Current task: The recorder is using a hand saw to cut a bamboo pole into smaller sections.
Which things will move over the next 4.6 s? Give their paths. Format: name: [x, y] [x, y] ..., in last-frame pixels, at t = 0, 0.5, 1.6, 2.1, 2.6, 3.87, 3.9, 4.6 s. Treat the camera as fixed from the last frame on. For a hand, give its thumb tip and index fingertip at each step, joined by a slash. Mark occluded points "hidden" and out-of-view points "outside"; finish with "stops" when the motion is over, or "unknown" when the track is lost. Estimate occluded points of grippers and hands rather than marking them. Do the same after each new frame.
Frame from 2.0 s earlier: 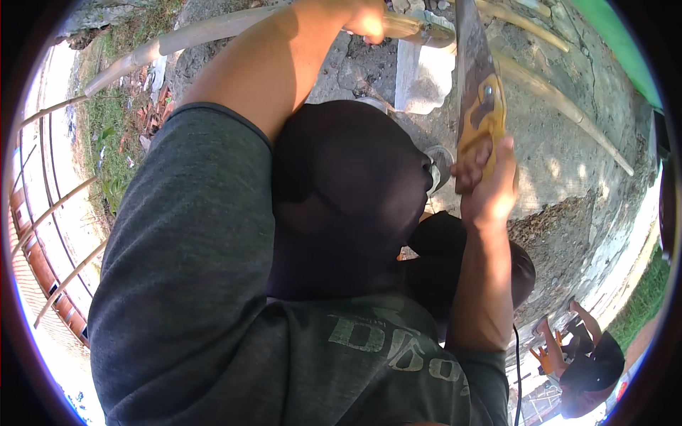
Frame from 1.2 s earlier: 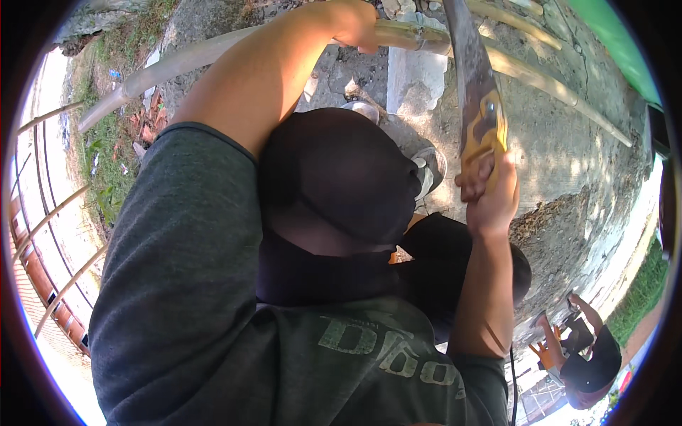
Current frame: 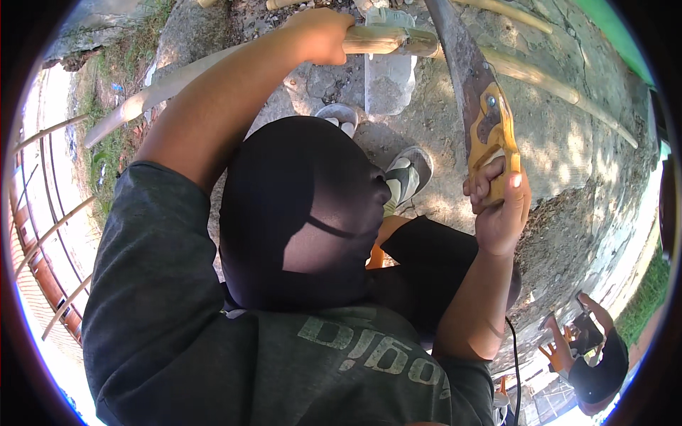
hand saw with yellow handle: [478, 87] [478, 97] [474, 96] [475, 77] [463, 47] [467, 67] [467, 67] [464, 91]
left hand: [340, 50]/[348, 28] [349, 50]/[345, 38] [348, 45]/[344, 37] [347, 48]/[345, 35] [344, 50]/[345, 38] [346, 45]/[349, 35] [346, 43]/[349, 34] [343, 47]/[342, 41]
right hand: [526, 168]/[490, 172] [522, 171]/[491, 183] [521, 172]/[491, 185] [515, 132]/[491, 150] [508, 88]/[486, 110] [507, 125]/[484, 146] [507, 118]/[484, 138] [496, 147]/[469, 168]

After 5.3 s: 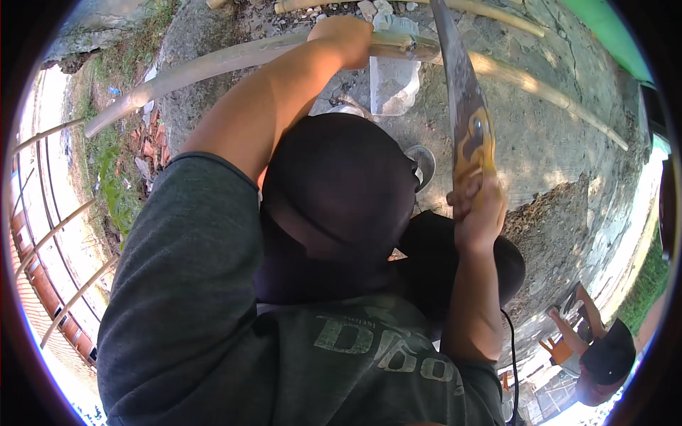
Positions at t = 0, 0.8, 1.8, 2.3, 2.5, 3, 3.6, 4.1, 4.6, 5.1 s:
hand saw with yellow handle: [467, 106] [471, 92] [540, 111] [513, 114] [511, 111] [516, 113] [539, 144] [536, 176] [508, 102] [493, 138]
long bamboo pole: [386, 45] [385, 46] [394, 48] [398, 49] [396, 50] [399, 54] [390, 46] [388, 44] [389, 43] [394, 42]
left hand: [355, 48]/[359, 36] [353, 51]/[360, 39] [358, 51]/[362, 38] [358, 48]/[363, 38] [359, 54]/[362, 37] [362, 62]/[365, 38] [357, 46]/[366, 33] [364, 46]/[373, 35] [363, 47]/[367, 32] [357, 48]/[360, 33]
right hand: [493, 170]/[470, 190] [502, 148]/[481, 167] [575, 207]/[537, 203] [559, 210]/[515, 202] [558, 207]/[513, 197] [557, 200]/[516, 195] [567, 250]/[527, 236] [548, 315]/[505, 295] [529, 176]/[505, 184] [521, 214]/[492, 222]

